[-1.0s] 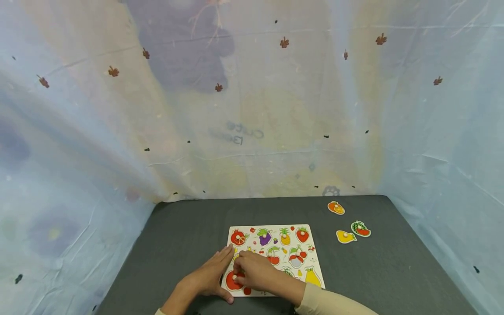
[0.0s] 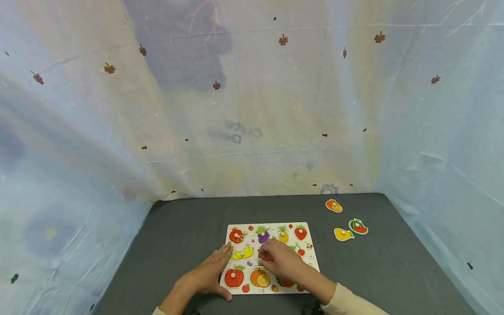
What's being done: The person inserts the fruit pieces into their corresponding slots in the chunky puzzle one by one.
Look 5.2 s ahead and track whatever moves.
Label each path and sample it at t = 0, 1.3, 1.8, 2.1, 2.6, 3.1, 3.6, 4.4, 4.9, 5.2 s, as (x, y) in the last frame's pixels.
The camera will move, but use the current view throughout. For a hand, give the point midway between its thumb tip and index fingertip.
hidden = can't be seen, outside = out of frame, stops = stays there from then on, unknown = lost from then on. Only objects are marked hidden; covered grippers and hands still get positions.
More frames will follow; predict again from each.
orange fruit puzzle piece: (334, 206) (334, 206) (334, 206) (334, 205) (334, 206) (334, 206) (334, 207) (326, 207) (319, 208) (315, 210)
right hand: (256, 264) (309, 218) (323, 209) (330, 206) (333, 206) (333, 207) (332, 208) (325, 208) (318, 208) (313, 211)

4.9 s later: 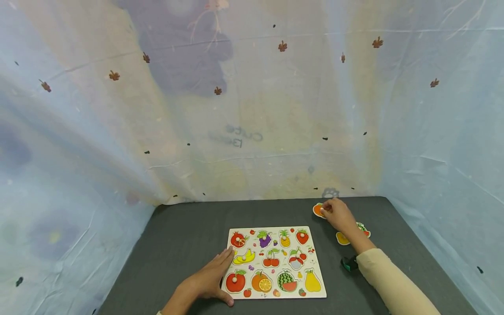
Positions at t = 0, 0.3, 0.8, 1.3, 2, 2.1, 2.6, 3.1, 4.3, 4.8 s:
orange fruit puzzle piece: (320, 211) (316, 213) (309, 217) (302, 221) (289, 234) (286, 235) (277, 245) (271, 257) (260, 278) (260, 281)
right hand: (319, 212) (315, 214) (307, 218) (300, 223) (286, 235) (284, 238) (276, 248) (269, 259) (259, 279) (257, 282)

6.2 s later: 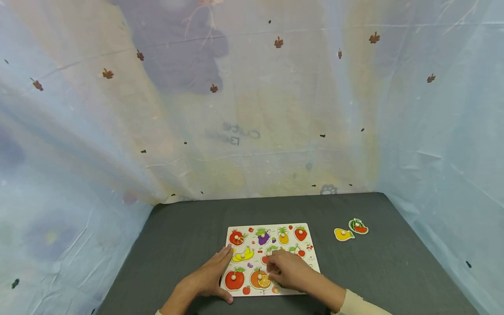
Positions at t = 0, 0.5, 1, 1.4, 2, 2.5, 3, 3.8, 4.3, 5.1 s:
watermelon puzzle piece: (358, 227) (358, 227) (358, 227) (358, 227) (358, 227) (358, 227) (358, 227) (348, 224) (334, 225) (317, 233)
right hand: (265, 278) (284, 262) (308, 245) (329, 233) (350, 225) (357, 226) (357, 227) (347, 226) (333, 228) (315, 235)

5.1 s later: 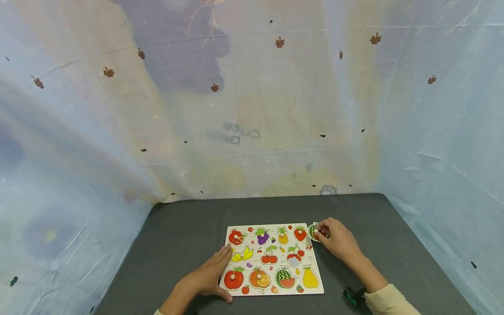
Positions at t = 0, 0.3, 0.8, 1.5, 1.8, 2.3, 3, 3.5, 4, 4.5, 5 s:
watermelon puzzle piece: (317, 233) (311, 237) (304, 245) (293, 262) (289, 268) (285, 275) stops
right hand: (314, 235) (309, 239) (302, 248) (291, 265) (287, 271) (282, 277) (281, 281) (282, 281) (290, 275) (310, 254) (333, 238)

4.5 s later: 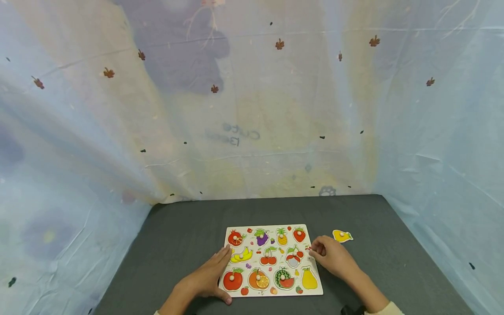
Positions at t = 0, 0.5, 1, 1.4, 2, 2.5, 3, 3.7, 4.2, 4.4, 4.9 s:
yellow pear puzzle piece: (342, 236) (342, 236) (341, 236) (341, 236) (338, 235) (331, 237) (324, 237) (314, 247) (310, 260) (309, 266) (308, 277)
right hand: (309, 255) (332, 239) (342, 237) (342, 238) (338, 237) (331, 236) (324, 238) (312, 250) (307, 263) (307, 269) (305, 280)

